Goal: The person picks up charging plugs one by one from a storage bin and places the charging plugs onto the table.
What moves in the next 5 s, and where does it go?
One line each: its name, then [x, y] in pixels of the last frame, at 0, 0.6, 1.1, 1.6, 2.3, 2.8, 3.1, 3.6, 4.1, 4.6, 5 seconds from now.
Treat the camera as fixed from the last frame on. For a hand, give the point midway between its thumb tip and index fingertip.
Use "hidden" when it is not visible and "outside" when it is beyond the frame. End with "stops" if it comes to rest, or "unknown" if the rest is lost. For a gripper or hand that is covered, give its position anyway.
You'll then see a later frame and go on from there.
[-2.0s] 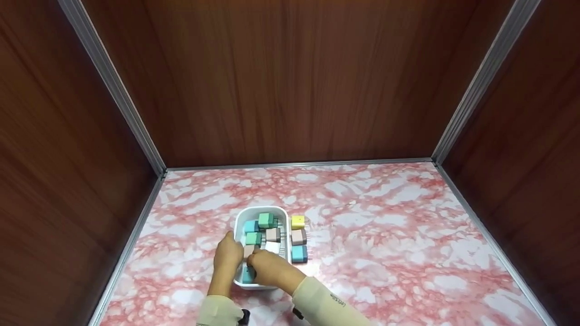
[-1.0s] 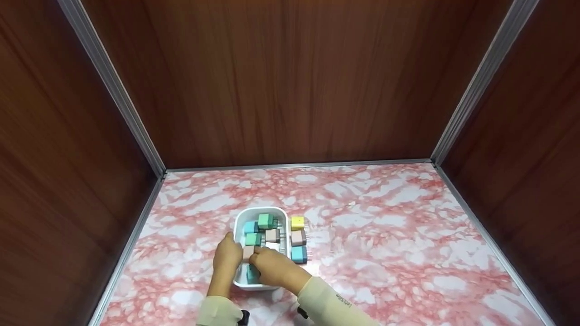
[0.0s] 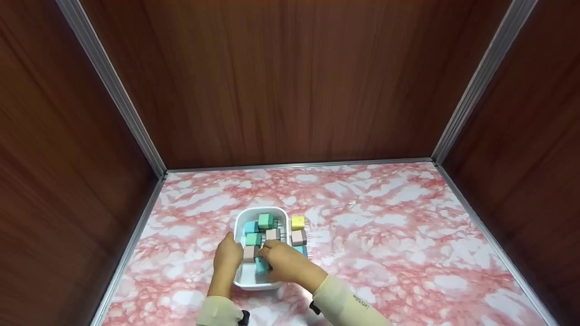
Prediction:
teal charging plug: [262, 265] [270, 262] [279, 257] [289, 256] [296, 258] [298, 262] [297, 265] [298, 268] [297, 271] stops
right hand: [270, 262] [278, 258] [286, 252] [295, 252] [301, 254] [303, 259] [304, 262] [304, 265] [303, 267] stops

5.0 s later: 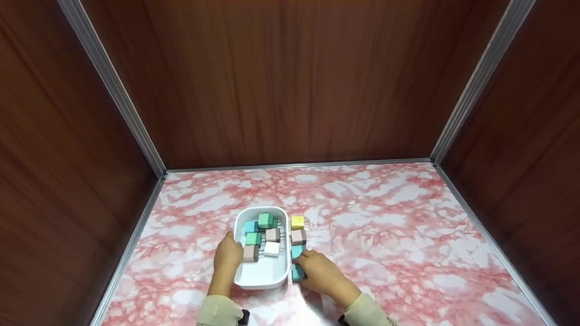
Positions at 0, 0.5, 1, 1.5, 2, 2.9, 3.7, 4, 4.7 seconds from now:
right hand: [301, 269] [302, 269] [301, 268] [302, 266] [304, 255] [284, 242] [276, 249] stops

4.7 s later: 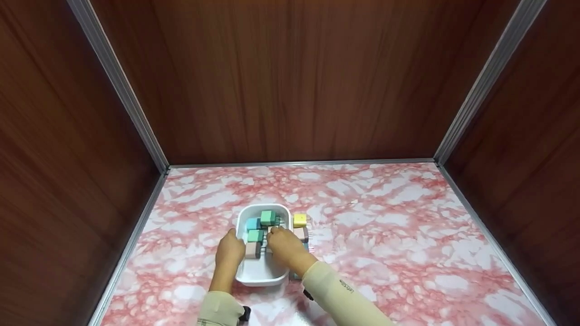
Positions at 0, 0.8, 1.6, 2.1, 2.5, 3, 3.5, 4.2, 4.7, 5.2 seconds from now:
white charging plug: [269, 248] [269, 250] [269, 249] [270, 245] [270, 242] [273, 237] [282, 232] [295, 226] [302, 222] [308, 219]
right hand: [278, 242] [279, 245] [278, 243] [278, 239] [278, 239] [281, 233] [288, 227] [302, 221] [309, 220] [315, 215]

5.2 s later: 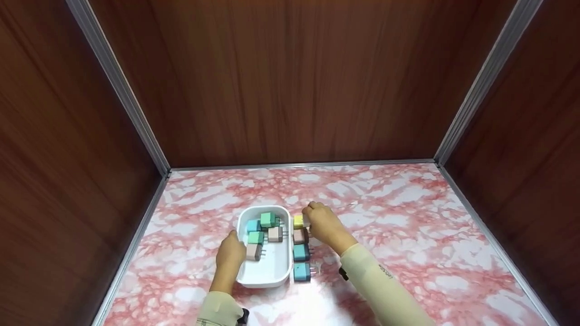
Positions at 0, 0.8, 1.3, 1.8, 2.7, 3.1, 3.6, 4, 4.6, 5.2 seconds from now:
right hand: [315, 217] [321, 215] [323, 219] [324, 219] [322, 220] [322, 220] [321, 218] [316, 214] [303, 214] [288, 221]

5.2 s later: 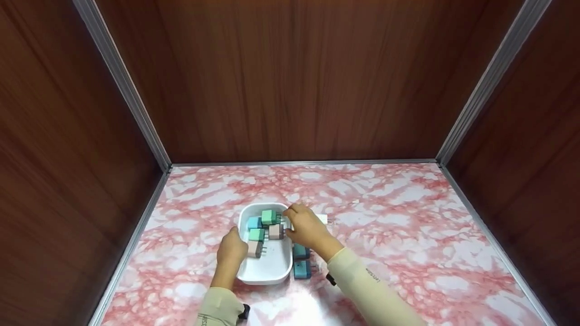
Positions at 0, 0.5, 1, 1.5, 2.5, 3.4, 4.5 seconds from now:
pink charging plug: [255, 249] [255, 249] [255, 249] [255, 249] [251, 250] [252, 249] [264, 241]
right hand: [289, 219] [275, 230] [268, 240] [268, 248] [263, 249] [264, 250] [272, 239]

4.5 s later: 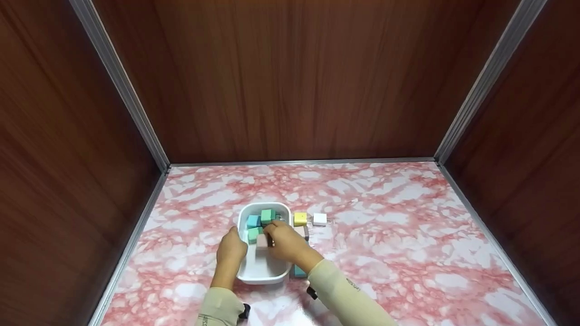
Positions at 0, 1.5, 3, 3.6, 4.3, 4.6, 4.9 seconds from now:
pink charging plug: [264, 241] [286, 231] [312, 226] [319, 228] stops
right hand: [272, 238] [295, 228] [318, 224] [325, 225] stops

